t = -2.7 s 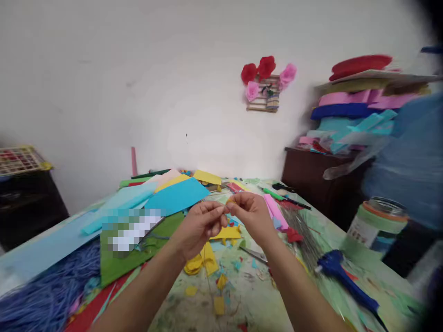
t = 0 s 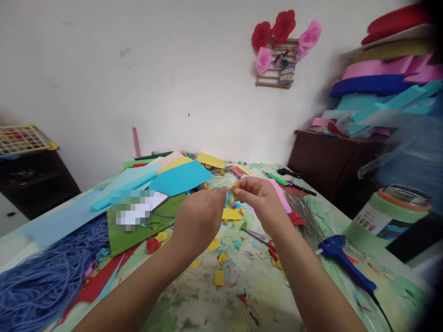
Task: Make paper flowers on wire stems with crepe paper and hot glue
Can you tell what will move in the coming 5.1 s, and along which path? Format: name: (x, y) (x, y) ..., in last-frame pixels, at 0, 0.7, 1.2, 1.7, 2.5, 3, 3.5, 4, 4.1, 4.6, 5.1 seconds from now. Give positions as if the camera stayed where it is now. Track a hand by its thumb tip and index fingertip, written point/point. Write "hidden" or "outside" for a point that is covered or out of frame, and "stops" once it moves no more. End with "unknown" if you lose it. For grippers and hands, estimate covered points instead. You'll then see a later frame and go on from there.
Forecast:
small yellow paper flower: (234, 188) (233, 187) (232, 187) (229, 188) (229, 189) (228, 195) (231, 194) (239, 200) (239, 200) (233, 189) (228, 184)
left hand: (223, 198)/(226, 192) (221, 198)/(228, 188) (221, 198)/(227, 189) (224, 195)/(232, 189) (219, 195)/(226, 188) (221, 194)/(228, 190) (225, 199)/(232, 199) (232, 206)/(235, 206) (233, 207)/(235, 206) (225, 194)/(231, 191) (224, 191)/(226, 187)
right hand: (233, 190)/(232, 193) (232, 189)/(233, 196) (231, 187)/(233, 195) (228, 190)/(228, 197) (225, 190)/(226, 197) (241, 198)/(229, 184) (235, 193)/(234, 197) (240, 197)/(238, 201) (240, 197)/(238, 201) (240, 193)/(230, 191) (229, 191)/(229, 192)

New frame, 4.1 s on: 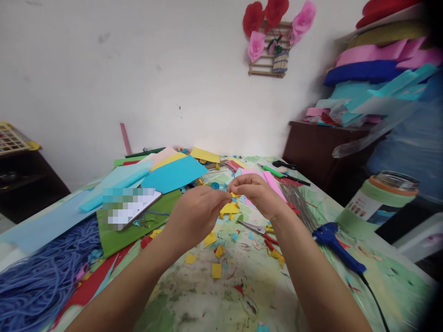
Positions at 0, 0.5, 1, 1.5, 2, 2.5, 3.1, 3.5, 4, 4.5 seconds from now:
small yellow paper flower: (233, 194) (226, 183) (221, 178) (224, 178) (223, 177) (222, 179) (223, 180) (222, 183) (220, 189) (222, 188)
left hand: (226, 200)/(229, 199) (217, 188)/(224, 184) (216, 184)/(218, 181) (220, 184)/(220, 184) (221, 182)/(222, 182) (221, 181)/(220, 180) (217, 186)/(222, 184) (215, 187)/(221, 186) (214, 189)/(219, 198) (219, 193)/(221, 195)
right hand: (234, 191)/(232, 195) (233, 186)/(223, 184) (222, 184)/(222, 186) (225, 182)/(224, 182) (223, 179)/(225, 184) (220, 180)/(221, 187) (220, 183)/(221, 188) (228, 184)/(225, 181) (226, 187)/(217, 189) (225, 186)/(225, 193)

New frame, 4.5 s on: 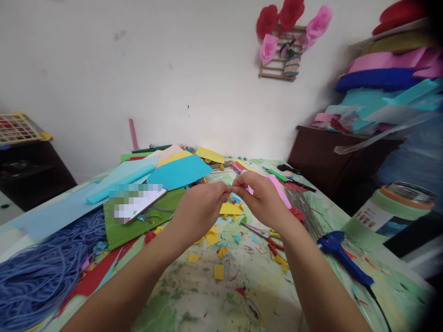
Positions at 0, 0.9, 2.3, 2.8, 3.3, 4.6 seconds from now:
small yellow paper flower: (232, 188) (237, 186) (232, 183) (232, 182) (219, 171) (249, 228)
left hand: (227, 193)/(229, 196) (231, 191)/(233, 190) (226, 187)/(230, 185) (227, 186)/(229, 185) (218, 176)/(218, 176) (249, 231)/(247, 230)
right hand: (234, 187)/(234, 194) (236, 197)/(230, 193) (230, 188)/(230, 195) (229, 188)/(230, 193) (301, 226)/(303, 219) (329, 261)/(330, 254)

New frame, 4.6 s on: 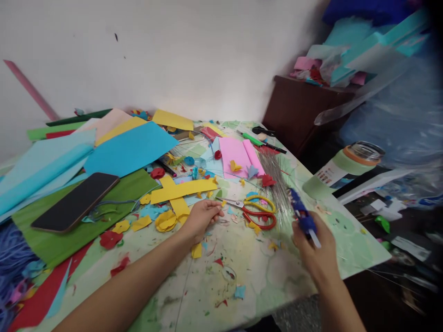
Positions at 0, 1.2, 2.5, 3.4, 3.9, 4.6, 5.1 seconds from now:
small yellow paper flower: (224, 204) (226, 205) (221, 195) (226, 197) stops
blue hot glue gun: (303, 218) (246, 228) (296, 210) (303, 217) stops
left hand: (223, 207)/(222, 206) (224, 210)/(224, 207) (221, 199)/(220, 198) (226, 200)/(224, 197) (226, 201)/(225, 198) (222, 205)/(221, 201) (226, 201)/(219, 198)
right hand: (293, 223)/(295, 216) (240, 234)/(248, 237) (296, 215)/(306, 209) (225, 200)/(226, 200) (225, 200)/(226, 199) (225, 201)/(225, 203) (231, 201)/(226, 195)

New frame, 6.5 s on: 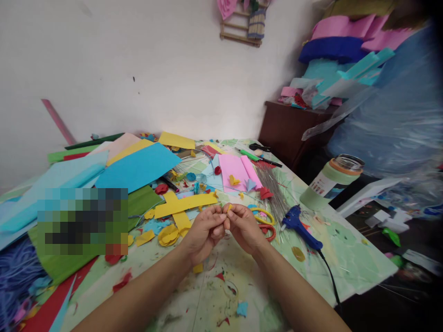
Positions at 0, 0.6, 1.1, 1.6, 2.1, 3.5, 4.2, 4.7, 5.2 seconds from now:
small yellow paper flower: (229, 209) (222, 203) (216, 197) (215, 197) (217, 203) (221, 206) (215, 205) (216, 199) (217, 200)
thin wire stem: (203, 284) (204, 279) (208, 257) (219, 261) (220, 265) (221, 265) stops
left hand: (228, 215)/(223, 213) (223, 209)/(216, 207) (218, 204)/(215, 199) (216, 202)/(216, 201) (217, 203)/(216, 205) (221, 211)/(221, 211) (217, 210)/(218, 212) (221, 207)/(219, 206) (218, 205)/(216, 203)
right hand: (229, 212)/(226, 213) (225, 212)/(222, 206) (222, 210)/(223, 216) (209, 227)/(211, 231) (208, 228)/(211, 233) (210, 227)/(209, 232) (212, 227)/(209, 229) (213, 226)/(209, 230) (213, 226)/(210, 232)

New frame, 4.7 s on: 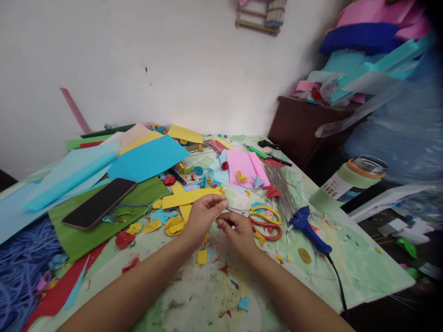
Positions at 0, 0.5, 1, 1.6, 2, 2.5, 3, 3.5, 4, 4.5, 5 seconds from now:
small yellow paper flower: (223, 194) (224, 195) (228, 202) (220, 193) (220, 191) (221, 192) hidden hidden hidden hidden hidden
thin wire stem: (226, 262) (226, 263) (227, 263) (227, 259) (225, 260) (226, 257) (232, 212) hidden hidden hidden hidden
left hand: (228, 202)/(226, 201) (226, 200)/(223, 198) (227, 206)/(227, 204) (220, 199)/(216, 199) (219, 194)/(217, 192) (224, 200)/(222, 195) (228, 214)/(232, 219) (226, 215)/(228, 218) (222, 212)/(225, 214) (217, 221)/(223, 218) (177, 212)/(176, 212)
right hand: (218, 220)/(215, 224) (219, 220)/(215, 227) (219, 219)/(216, 224) (217, 221)/(216, 226) (216, 224)/(218, 229) (219, 216)/(222, 224) (238, 201)/(237, 206) (260, 190)/(257, 195) (244, 199)/(242, 201) (261, 191)/(259, 195) (237, 198)/(233, 208)

